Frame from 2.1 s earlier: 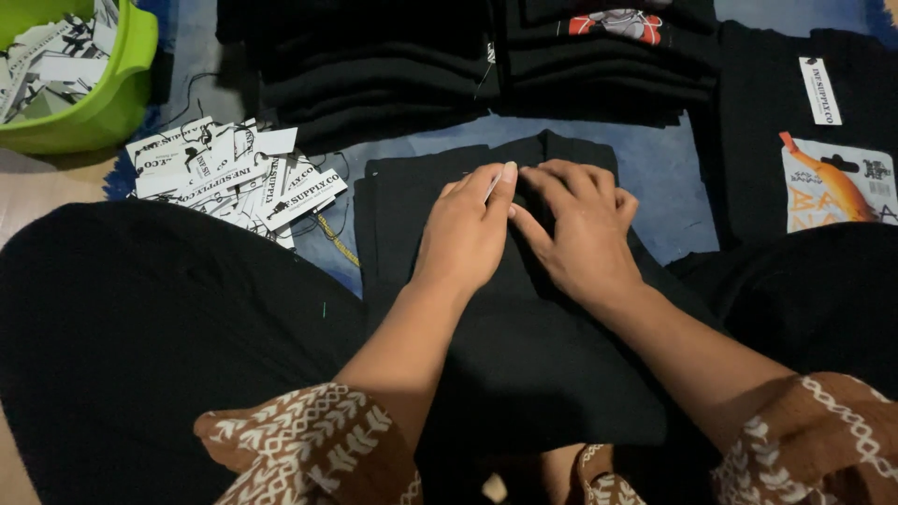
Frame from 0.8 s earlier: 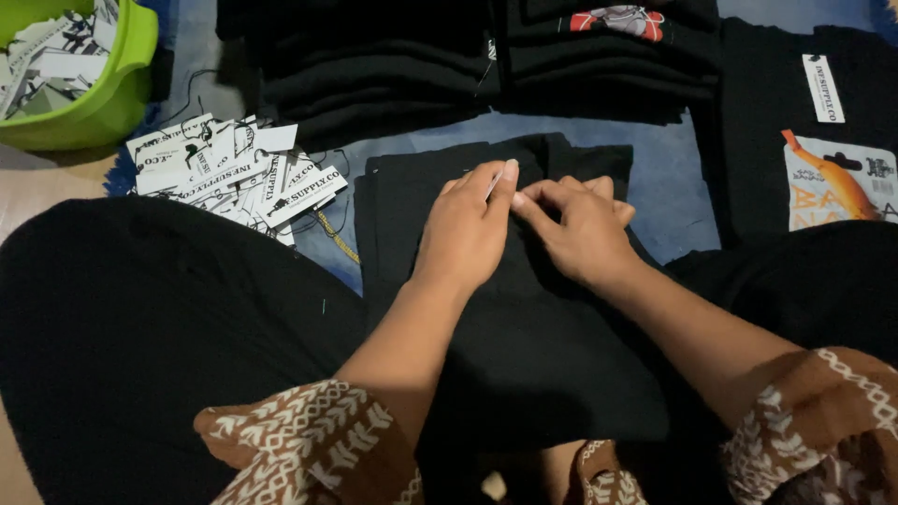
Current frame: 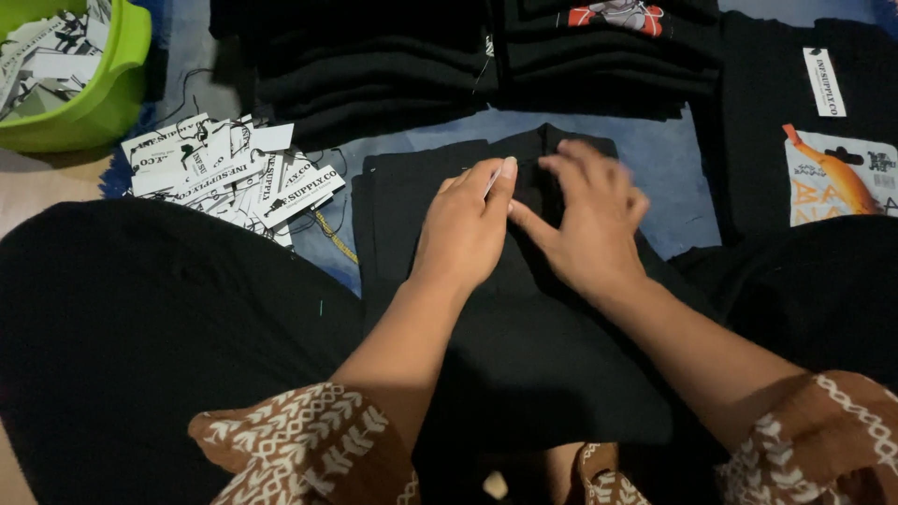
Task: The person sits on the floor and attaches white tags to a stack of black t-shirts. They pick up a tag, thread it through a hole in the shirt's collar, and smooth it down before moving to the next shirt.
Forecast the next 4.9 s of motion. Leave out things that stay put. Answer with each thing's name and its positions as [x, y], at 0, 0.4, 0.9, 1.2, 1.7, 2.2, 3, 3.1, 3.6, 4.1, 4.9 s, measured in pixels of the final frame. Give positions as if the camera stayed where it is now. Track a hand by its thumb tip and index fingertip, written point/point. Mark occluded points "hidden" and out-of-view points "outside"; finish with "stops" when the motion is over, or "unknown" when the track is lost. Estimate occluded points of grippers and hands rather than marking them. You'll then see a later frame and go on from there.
white brand hang tag: [492, 184] [492, 185] [513, 201] [520, 203] [515, 204] [509, 212] [506, 206] [506, 206] [512, 208] stops
left hand: [511, 169]/[507, 176] [512, 169]/[508, 175] [527, 209]/[508, 178] [561, 212]/[510, 184] [557, 213]/[510, 188] [501, 182]/[467, 153] [436, 172]/[374, 153] [445, 184]/[411, 148] [503, 254]/[501, 191] [524, 231]/[502, 191] [517, 245]/[500, 196]
right hand: [506, 205]/[544, 165] [529, 189]/[540, 161] [518, 223]/[525, 198] [522, 225]/[514, 195] [561, 195]/[545, 176] [540, 196]/[546, 168] [539, 181]/[563, 159] [545, 186]/[553, 173] [544, 222]/[519, 185] [554, 210]/[519, 191] [552, 221]/[516, 183]

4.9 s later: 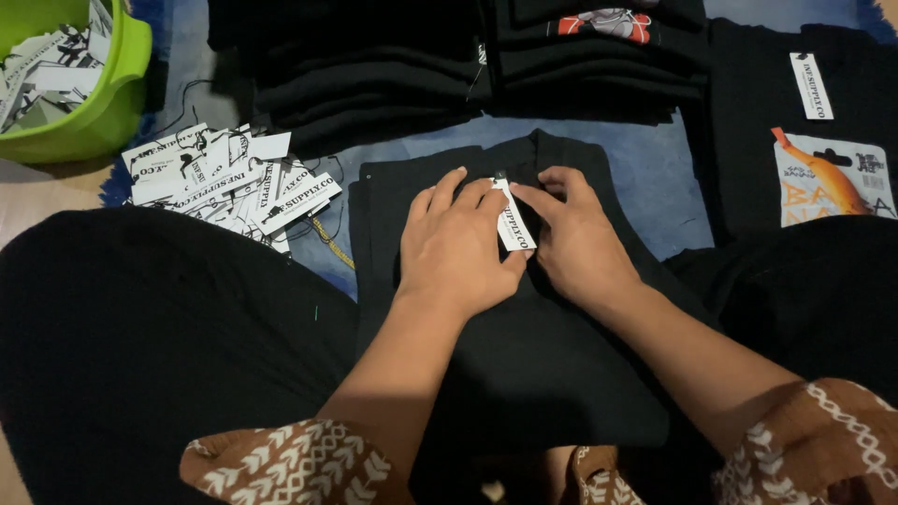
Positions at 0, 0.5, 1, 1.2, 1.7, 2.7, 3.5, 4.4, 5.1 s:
left hand: [515, 252]/[498, 203] [516, 224]/[499, 205] [466, 201]/[471, 182] [470, 208]/[465, 179] [454, 181]/[430, 162] [432, 194]/[423, 178] [431, 201]/[381, 162] [400, 170]/[350, 178] [356, 181]/[365, 184]
right hand: [550, 227]/[513, 190] [553, 229]/[519, 202] [573, 219]/[539, 164] [572, 220]/[537, 164] [565, 220]/[537, 167] [562, 220]/[537, 168] stops

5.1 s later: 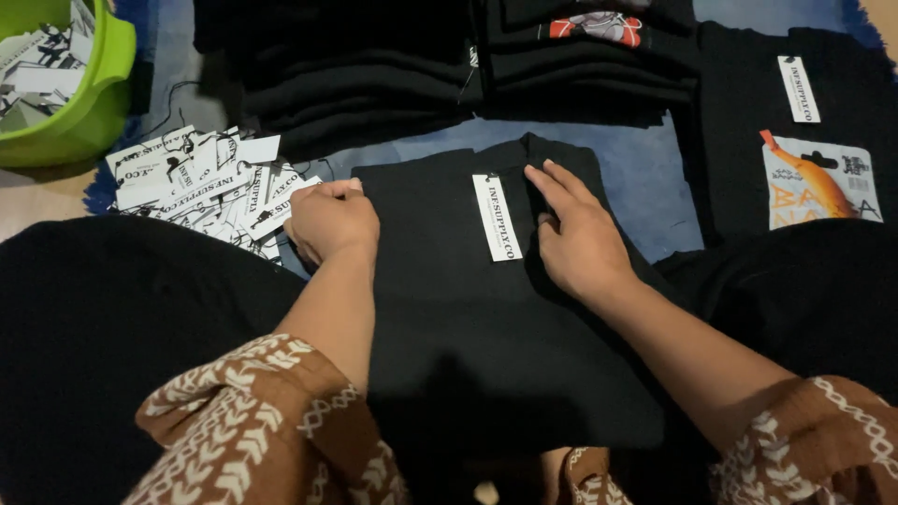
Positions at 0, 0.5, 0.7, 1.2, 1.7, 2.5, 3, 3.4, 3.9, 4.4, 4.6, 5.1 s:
plain black folded t-shirt: [498, 297] [498, 297] [498, 297] [498, 297] [498, 297] [498, 297] [508, 299] [508, 295] [505, 279] [498, 292] [491, 294] [491, 294]
left hand: [348, 182]/[357, 185] [354, 182]/[355, 187] [352, 190]/[351, 201] [320, 193]/[310, 212] [465, 181]/[438, 161] [387, 192]/[352, 172] [399, 194]/[361, 214] [387, 167]/[378, 176] [387, 132]/[368, 139] [397, 196]/[333, 182] [399, 207]/[365, 136] [529, 248]/[484, 185]
right hand: [549, 223]/[529, 171] [551, 222]/[529, 172] [550, 223]/[532, 171] [550, 223]/[531, 171] [546, 211]/[541, 162] [565, 202]/[608, 188] [597, 198]/[617, 203] [608, 179]/[620, 183] [603, 162]/[627, 155] [573, 194]/[626, 198] [571, 217]/[617, 168] [544, 244]/[514, 176]

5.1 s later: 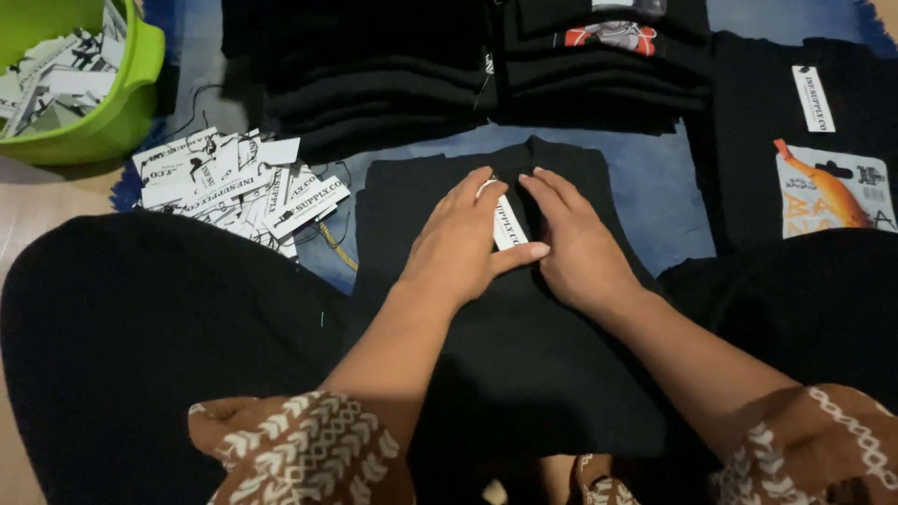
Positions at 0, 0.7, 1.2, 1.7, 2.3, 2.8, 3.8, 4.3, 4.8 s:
white brand hang tag: [505, 220] [495, 188] [497, 208] [507, 221] [494, 215] stops
left hand: [539, 252]/[494, 188] [508, 194]/[504, 204] [531, 204]/[508, 197] [512, 199]/[498, 201] [429, 181]/[414, 171] [434, 180]/[388, 172] [381, 189]/[363, 197] [412, 204]/[351, 188] [393, 218]/[353, 214]
right hand: [554, 248]/[525, 179] [552, 250]/[514, 194] [548, 246]/[510, 197] [551, 244]/[517, 198] [534, 199]/[560, 163] [555, 189]/[596, 177] [612, 194]/[631, 193] [611, 226]/[638, 170] [618, 219]/[642, 218]

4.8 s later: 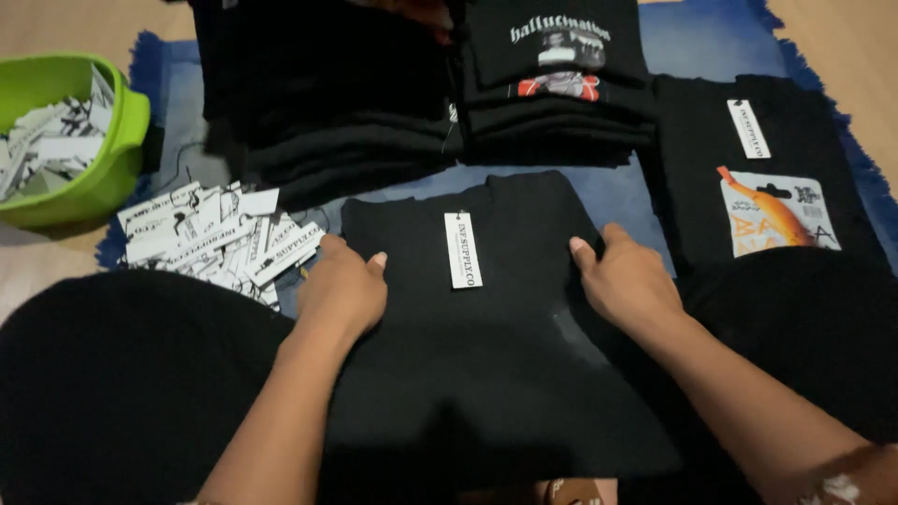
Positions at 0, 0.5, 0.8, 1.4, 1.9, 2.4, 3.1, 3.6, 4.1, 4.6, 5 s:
plain black folded t-shirt: [484, 320] [605, 304] [736, 260] [779, 208] [746, 200] [746, 180] [759, 191] [780, 188] stops
white brand hang tag: [286, 254] [286, 254] [286, 254] [286, 254] [286, 254] [286, 254] [286, 254] [286, 254] [286, 254] [286, 254] [327, 254]
left hand: [372, 255]/[334, 252] [494, 183]/[464, 175] [608, 180]/[605, 104] [650, 161]/[661, 143] [615, 197]/[630, 167] [635, 215]/[641, 190] [649, 271]/[655, 248] [531, 255]/[530, 244] [472, 288]/[455, 252] [430, 260]/[425, 262] [315, 282]/[298, 264]
right hand: [580, 246]/[605, 243] [699, 203]/[713, 212] [831, 213]/[828, 193] [883, 207]/[844, 187] [825, 253]/[791, 230] [820, 255]/[808, 234] [765, 277]/[763, 264] [739, 220]/[725, 215] [502, 304]/[494, 261] [491, 315]/[492, 267] [494, 317]/[492, 265]

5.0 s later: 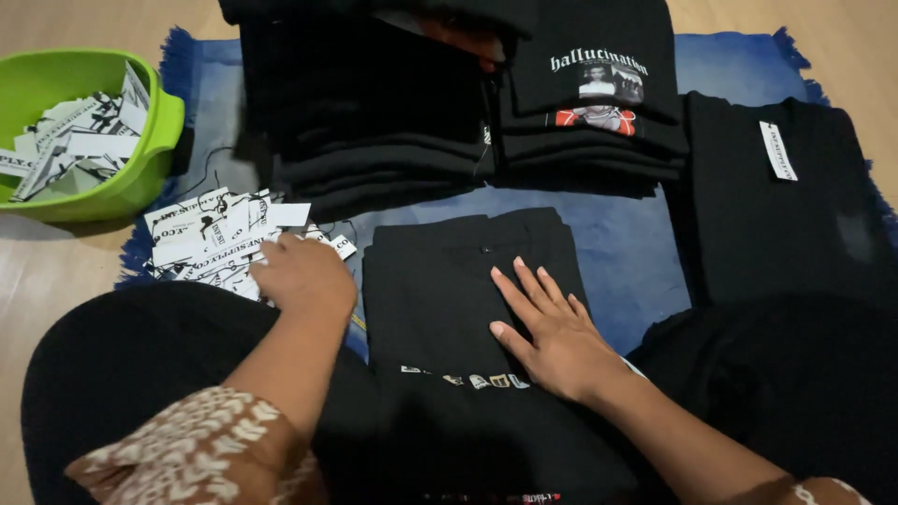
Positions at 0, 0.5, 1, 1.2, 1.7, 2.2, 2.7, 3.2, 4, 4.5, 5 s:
white brand hang tag: [334, 251] [371, 214] [449, 271] [451, 273] [438, 253] [358, 254] [392, 258] [387, 256] [367, 247] [371, 250] [373, 263]
black t-shirt with letter print: [480, 375] [480, 375] [480, 375] [480, 375] [480, 375] [480, 375] [480, 375] [480, 375] [510, 386] [506, 382] [509, 389]
left hand: [319, 277]/[303, 257] [374, 232]/[357, 232] [490, 278]/[460, 274] [495, 287]/[467, 280] [477, 261]/[456, 256] [377, 258]/[310, 268] [507, 299]/[516, 262] [499, 295]/[496, 294] [480, 273]/[476, 271] [482, 242]/[474, 246] [490, 261]/[488, 262]
right hand: [499, 325]/[499, 272] [498, 326]/[497, 272] [490, 316]/[487, 294] [481, 321]/[481, 301] [515, 292]/[513, 282] [530, 290]/[525, 283] [503, 297]/[504, 289] [512, 291]/[514, 289] [491, 249]/[490, 240] [503, 255]/[505, 251] [502, 269]/[504, 261]

